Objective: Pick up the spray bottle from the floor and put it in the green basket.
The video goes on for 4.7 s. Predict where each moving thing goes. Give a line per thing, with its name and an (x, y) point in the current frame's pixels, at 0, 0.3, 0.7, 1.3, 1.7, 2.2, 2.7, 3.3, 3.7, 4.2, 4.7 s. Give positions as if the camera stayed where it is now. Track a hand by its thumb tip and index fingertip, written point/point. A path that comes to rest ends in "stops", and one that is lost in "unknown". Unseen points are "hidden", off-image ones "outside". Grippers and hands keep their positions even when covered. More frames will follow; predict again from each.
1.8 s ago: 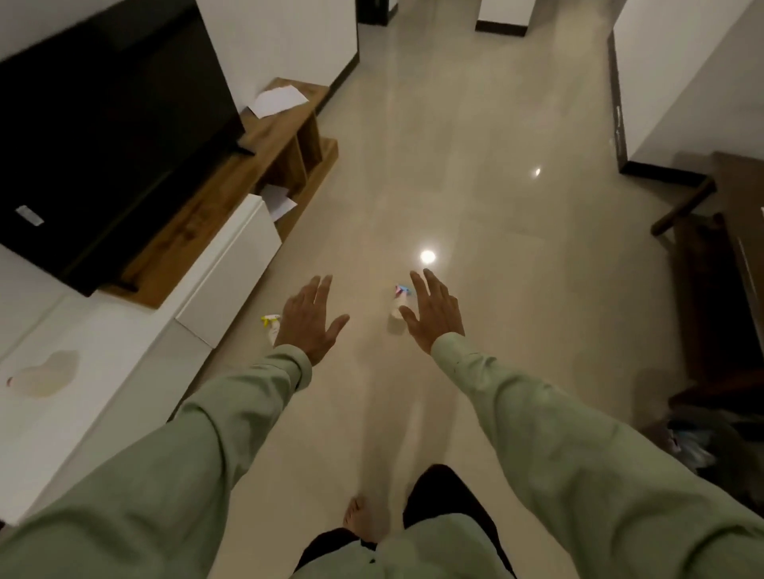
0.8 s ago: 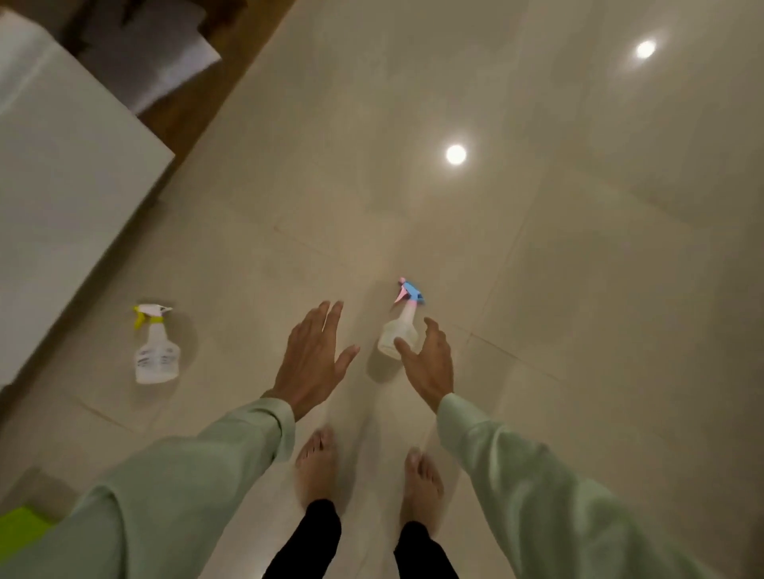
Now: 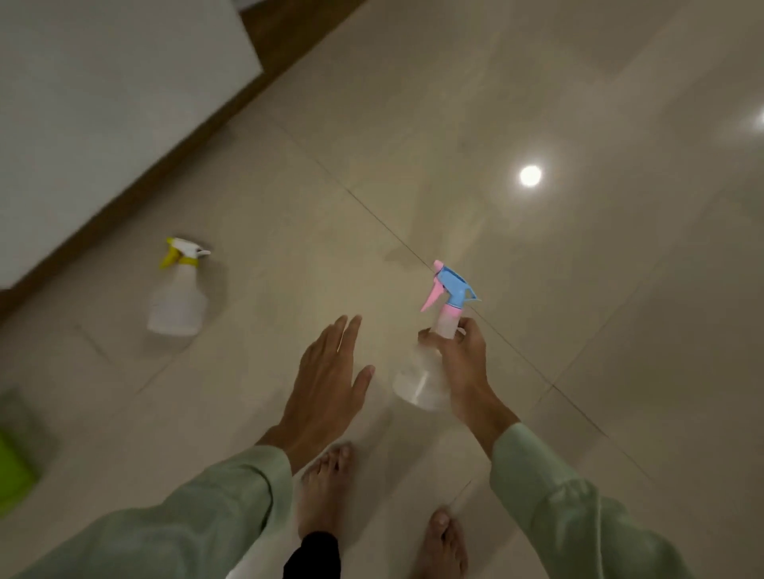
spray bottle with blue and pink trigger: (433, 352) (299, 372) outside outside outside outside outside stops
spray bottle with yellow and white trigger: (178, 295) (178, 295) (178, 295) (178, 295) (178, 295) (178, 295) (178, 295) (178, 295) (182, 295) (117, 321) outside
left hand: (369, 361)/(354, 312) (172, 437)/(124, 369) outside outside outside outside outside outside (87, 295)/(77, 262) (15, 329)/(6, 292) outside
right hand: (423, 338)/(438, 330) (292, 353)/(291, 344) outside outside outside outside outside (35, 343)/(87, 294) (160, 273)/(194, 275) (90, 306)/(108, 289) outside

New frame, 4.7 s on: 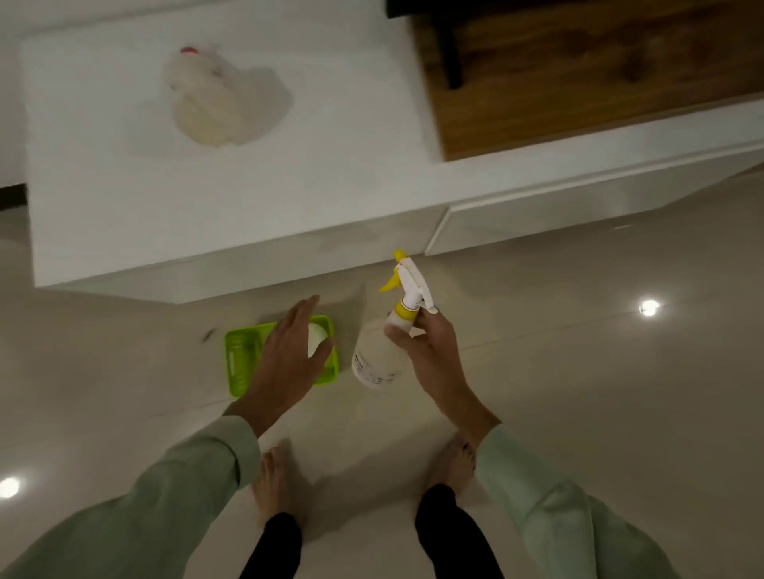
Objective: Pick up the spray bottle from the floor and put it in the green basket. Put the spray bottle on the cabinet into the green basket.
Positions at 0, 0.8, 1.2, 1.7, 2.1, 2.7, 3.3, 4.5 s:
spray bottle with yellow and white trigger: (386, 338) (252, 346) (258, 348) stops
spray bottle with red collar and white trigger: (205, 97) (205, 97) (205, 97) (205, 97) (205, 97) (193, 84) (180, 166) (268, 376)
left hand: (330, 341)/(316, 298) (200, 361)/(191, 329) (207, 354)/(199, 325) (193, 350)/(186, 314) (134, 254)/(113, 200) (123, 109)/(105, 64) (94, 178)/(84, 137) (209, 386)/(210, 357)
right hand: (389, 330)/(396, 316) (245, 351)/(253, 337) (250, 357)/(260, 341) (214, 368)/(245, 331) (184, 250)/(202, 205) (150, 69)/(210, 59) (127, 173)/(178, 157) (252, 378)/(273, 374)

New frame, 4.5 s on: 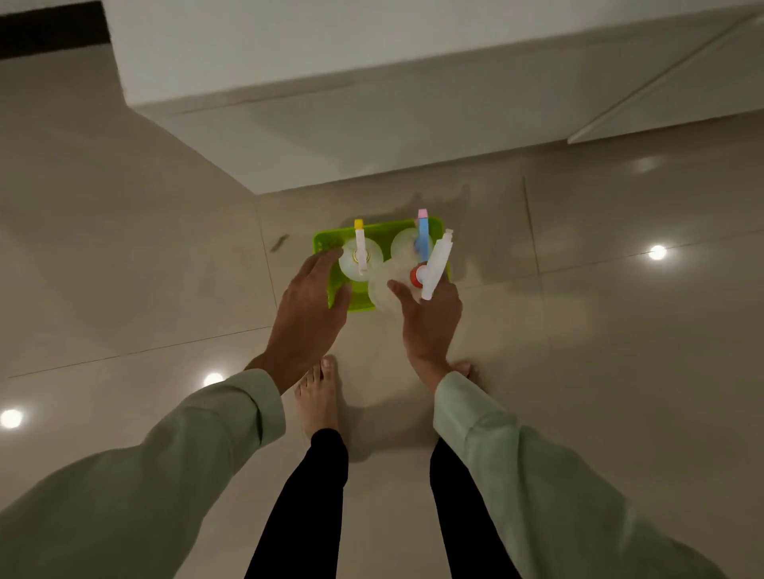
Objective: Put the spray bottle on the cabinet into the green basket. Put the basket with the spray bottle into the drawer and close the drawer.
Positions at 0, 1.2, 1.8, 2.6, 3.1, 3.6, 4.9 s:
spray bottle with blue and pink trigger: (413, 245) (413, 245) (409, 236) (413, 234) outside stops
spray bottle with yellow and white trigger: (361, 257) (354, 243) (351, 242) (353, 245) outside stops
spray bottle with red collar and white trigger: (403, 281) (387, 275) (387, 275) (387, 275) (381, 268) outside outside
green plastic basket: (381, 265) (381, 265) (381, 265) (381, 265) (381, 265) (381, 265) (428, 137)
left hand: (345, 286)/(340, 250) (352, 238)/(337, 240) (348, 238)/(336, 257) (356, 237)/(335, 239) (336, 244)/(319, 246) (322, 259)/(309, 250) (222, 181)/(238, 129)
right hand: (389, 281)/(412, 276) (444, 267)/(446, 248) (417, 236)/(422, 243) (411, 243)/(433, 219) (383, 280)/(391, 262) (436, 272)/(449, 272) (621, 170)/(605, 147)

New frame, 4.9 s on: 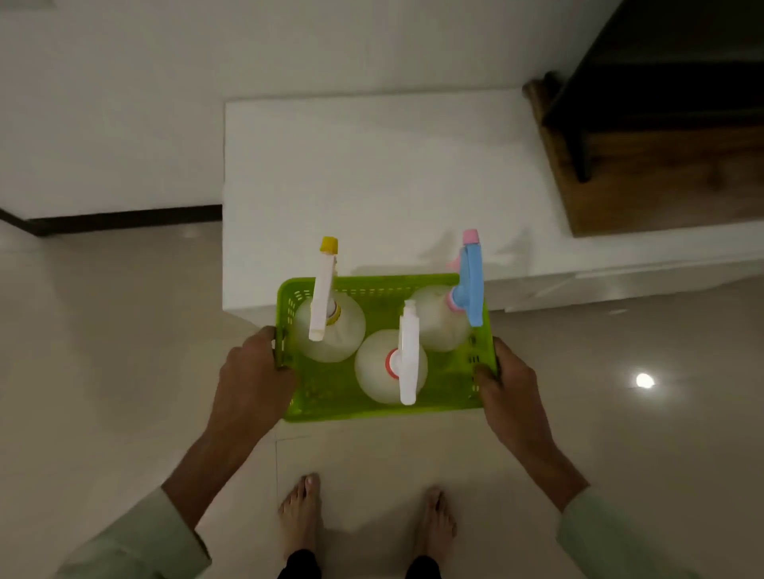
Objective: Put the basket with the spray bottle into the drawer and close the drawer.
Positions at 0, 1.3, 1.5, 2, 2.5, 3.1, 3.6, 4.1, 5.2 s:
green plastic basket: (384, 347) (364, 222) (364, 222) (364, 222) (364, 222) (364, 222) (364, 222) (364, 222) (365, 214)
white cabinet drawer: (513, 295) (513, 295) (513, 295) (374, 314) (409, 356) (426, 402) (422, 449) (430, 484) (425, 479)
left hand: (277, 374)/(288, 346) (321, 326)/(327, 326) (340, 330)/(345, 334) (317, 332)/(339, 324) (372, 379)/(368, 352) (375, 399)/(377, 376) (379, 459)/(381, 438) (380, 501)/(383, 480) (301, 239)/(281, 228)
right hand: (483, 374)/(471, 364) (414, 331)/(407, 332) (410, 320)/(395, 326) (431, 316)/(398, 316) (422, 362)/(423, 337) (436, 391)/(421, 374) (448, 449)/(433, 432) (455, 493)/(439, 472) (446, 229)/(458, 215)

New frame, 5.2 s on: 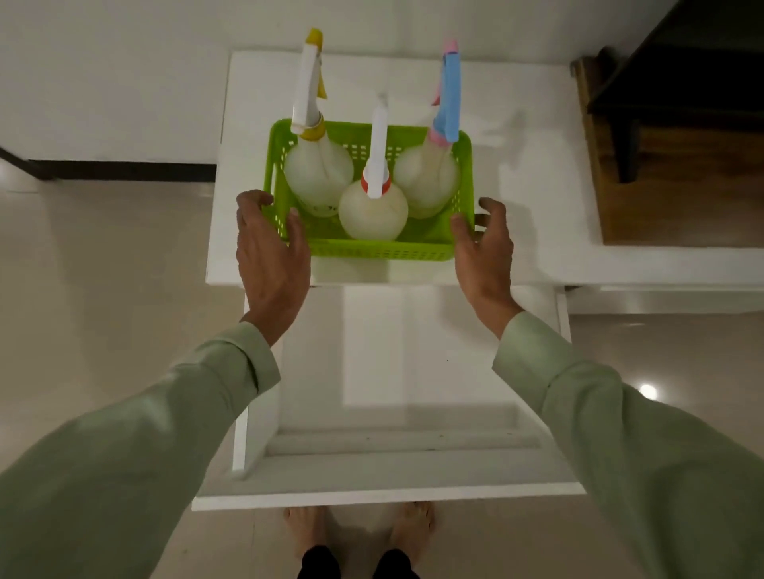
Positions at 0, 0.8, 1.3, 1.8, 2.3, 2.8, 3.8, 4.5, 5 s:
green plastic basket: (370, 191) (394, 301) (403, 392) (399, 378) (396, 391) (399, 392) (399, 392) hidden hidden
white cabinet drawer: (392, 484) (392, 484) (392, 484) (392, 484) (392, 484) (392, 484) (406, 426) (404, 304) (401, 296)
left hand: (290, 214)/(270, 199) (283, 343)/(283, 296) (311, 426)/(313, 397) (331, 404)/(333, 386) (335, 416)/(338, 397) (338, 423)/(320, 389) (359, 442)/(365, 414) (361, 303)/(369, 260) (347, 289)/(369, 263)
right hand: (459, 219)/(475, 204) (499, 336)/(490, 296) (490, 428)/(486, 387) (472, 394)/(462, 373) (466, 397)/(458, 381) (464, 411)/(474, 388) (457, 441)/(440, 420) (446, 299)/(437, 254) (451, 284)/(433, 255)

